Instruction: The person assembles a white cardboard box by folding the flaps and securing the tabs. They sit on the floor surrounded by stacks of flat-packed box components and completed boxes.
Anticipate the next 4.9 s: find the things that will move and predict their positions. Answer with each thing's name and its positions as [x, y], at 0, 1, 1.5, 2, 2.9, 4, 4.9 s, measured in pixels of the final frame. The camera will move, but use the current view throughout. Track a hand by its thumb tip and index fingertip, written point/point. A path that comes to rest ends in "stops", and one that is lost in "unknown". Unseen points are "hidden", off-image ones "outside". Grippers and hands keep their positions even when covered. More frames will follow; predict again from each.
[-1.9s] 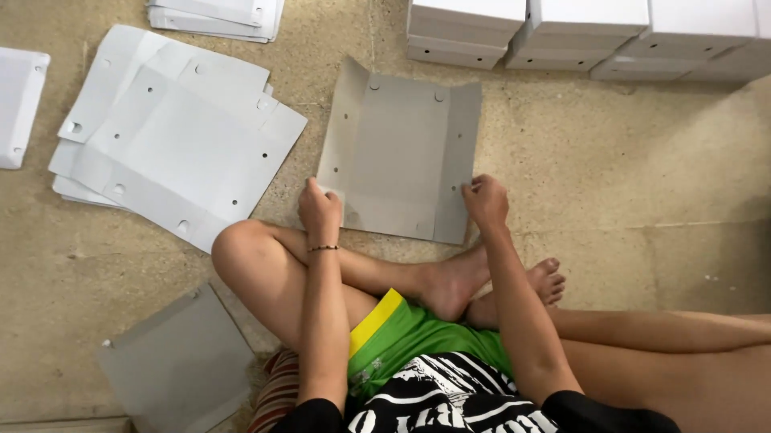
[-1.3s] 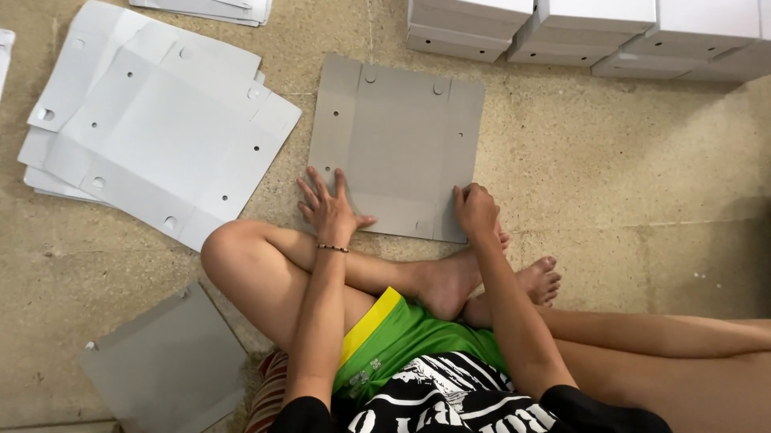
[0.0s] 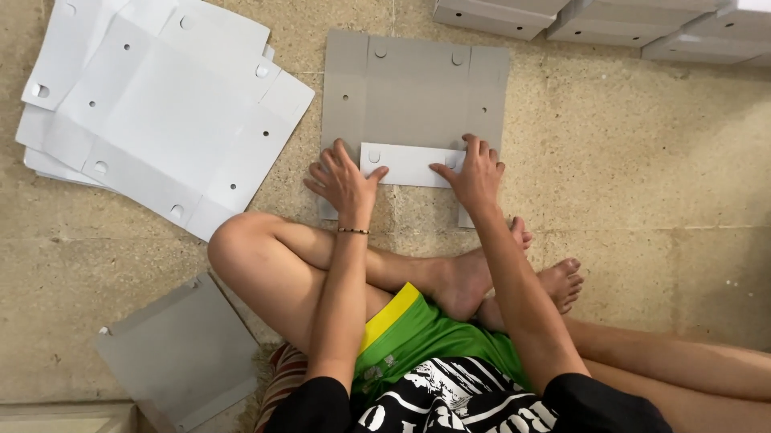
left hand: [385, 171]/[338, 143] [387, 169]/[342, 130] [346, 223]/[338, 165] [349, 175]/[318, 133] [351, 179]/[325, 170] [438, 194]/[432, 158] [439, 194]/[433, 157]
right hand: [432, 169]/[467, 138] [436, 184]/[498, 134] [431, 189]/[493, 140] [432, 189]/[493, 141] [433, 188]/[494, 141] [471, 240]/[478, 172] [475, 170]/[492, 170]

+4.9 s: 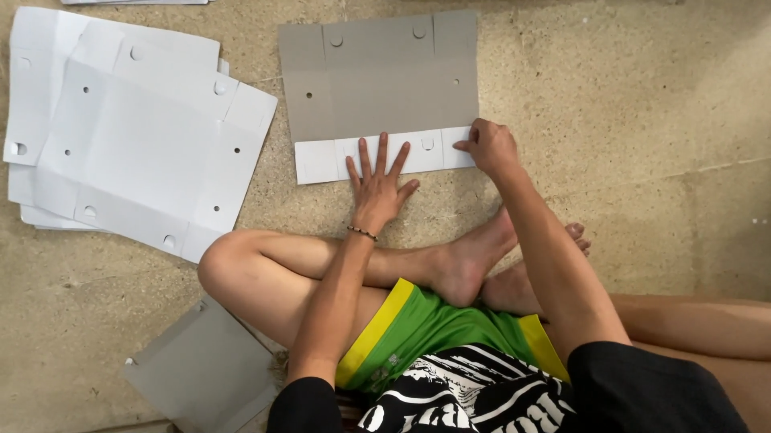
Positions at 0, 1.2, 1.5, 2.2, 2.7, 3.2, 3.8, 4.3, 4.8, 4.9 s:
white and grey cardboard box blank: [382, 101] [387, 100] [385, 101] [351, 115] [344, 115] [323, 113] stops
left hand: [419, 181]/[408, 144] [409, 170]/[377, 149] [381, 172]/[356, 133] [356, 140]/[315, 115] [361, 126]/[319, 114] [360, 114]/[309, 92] [361, 119]/[332, 83] [361, 117]/[335, 85] [362, 122]/[334, 86] [359, 114]/[335, 85]
right hand: [457, 148]/[475, 145] [442, 186]/[455, 146] [390, 210]/[425, 181] [374, 189]/[375, 183] [407, 130]/[415, 104] [347, 149]/[358, 134] [337, 69]/[341, 33] [317, 42]/[330, 3] [345, 84]/[355, 49] [346, 78]/[357, 52]

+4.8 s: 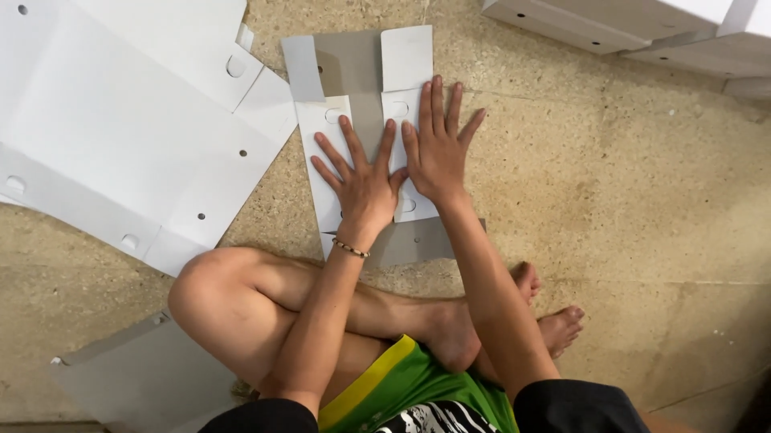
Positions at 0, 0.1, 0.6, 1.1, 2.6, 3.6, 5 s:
white and grey cardboard box blank: [366, 147] [367, 147] [367, 147] [370, 148] [367, 144] [367, 149] [405, 160]
left hand: [408, 167]/[391, 123] [409, 163]/[392, 122] [411, 163]/[391, 124] [413, 233]/[388, 132] [411, 235]/[389, 129] [412, 231]/[380, 131] [310, 204]/[282, 202]
right hand: [405, 125]/[429, 84] [412, 126]/[430, 87] [419, 232]/[430, 229] [420, 240]/[448, 207] [413, 129]/[430, 92] [371, 108]/[386, 63] [505, 173]/[515, 173]

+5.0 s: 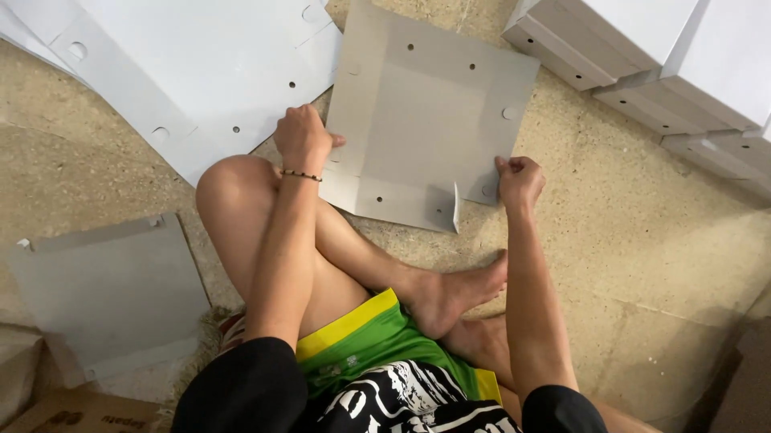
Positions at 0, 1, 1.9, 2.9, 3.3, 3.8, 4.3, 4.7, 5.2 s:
white and grey cardboard box blank: [425, 125] [445, 140] [450, 140] [446, 141] [455, 131] [461, 143] [466, 149] [475, 149] [480, 151]
left hand: [339, 140]/[314, 132] [353, 188]/[319, 167] [369, 190]/[366, 170] [376, 228]/[381, 166] [400, 214]/[396, 161] [384, 185]/[378, 169] [404, 185]/[395, 188] [416, 183]/[411, 180] [416, 183]/[412, 168]

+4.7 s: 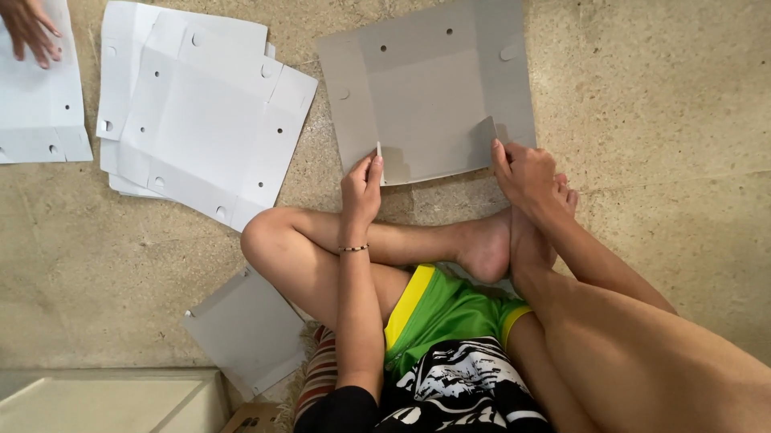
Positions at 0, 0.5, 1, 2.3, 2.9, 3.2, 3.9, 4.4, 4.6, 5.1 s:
white and grey cardboard box blank: [428, 96] [437, 95] [434, 91] [446, 105] [474, 90] [475, 100] [477, 113] [476, 114] [468, 113] [452, 110]
left hand: [379, 158]/[384, 156] [382, 157]/[381, 144] [393, 184]/[381, 143] [373, 184]/[361, 178] [432, 192]/[420, 187] [445, 205]/[439, 205] [457, 185]/[457, 190] [450, 184]/[459, 186] [449, 192]/[448, 188] [463, 195]/[441, 170]
right hand: [499, 142]/[504, 165] [506, 142]/[508, 158] [474, 171]/[495, 125] [503, 174]/[529, 116] [533, 176]/[620, 105] [491, 186]/[472, 190] [487, 211]/[476, 217] [495, 195]/[482, 209] [503, 172]/[489, 186] [478, 167]/[490, 156]

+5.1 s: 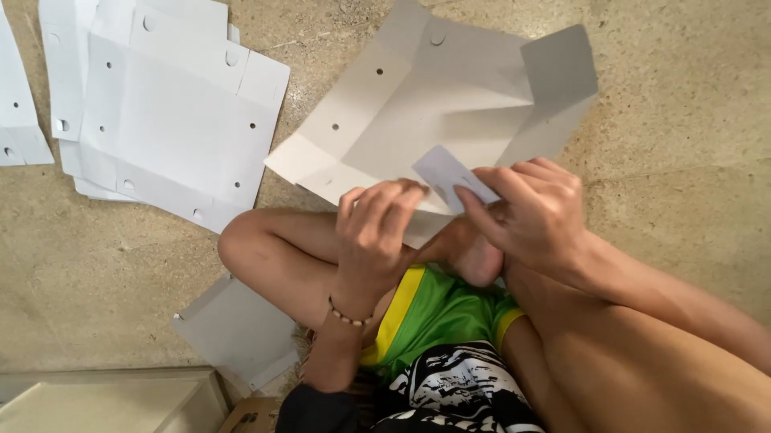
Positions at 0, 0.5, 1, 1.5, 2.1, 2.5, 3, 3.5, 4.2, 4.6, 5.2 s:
white and grey cardboard box blank: [436, 126] [402, 87] [388, 85] [402, 100] [400, 98] [394, 94] [375, 100] [351, 98] [357, 94] [355, 90] [351, 91]
left hand: [450, 222]/[425, 196] [404, 198]/[388, 165] [379, 183]/[392, 164] [382, 193]/[385, 183] [409, 164]/[385, 144] [483, 174]/[466, 128] [452, 174]/[443, 132] [418, 180]/[407, 139] [408, 166]/[402, 129] [417, 168]/[413, 152] [412, 170]/[411, 160]
right hand: [466, 191]/[480, 179] [462, 159]/[482, 116] [481, 146]/[477, 131] [477, 166]/[472, 164] [468, 164]/[484, 173] [503, 152]/[497, 155] outside unknown

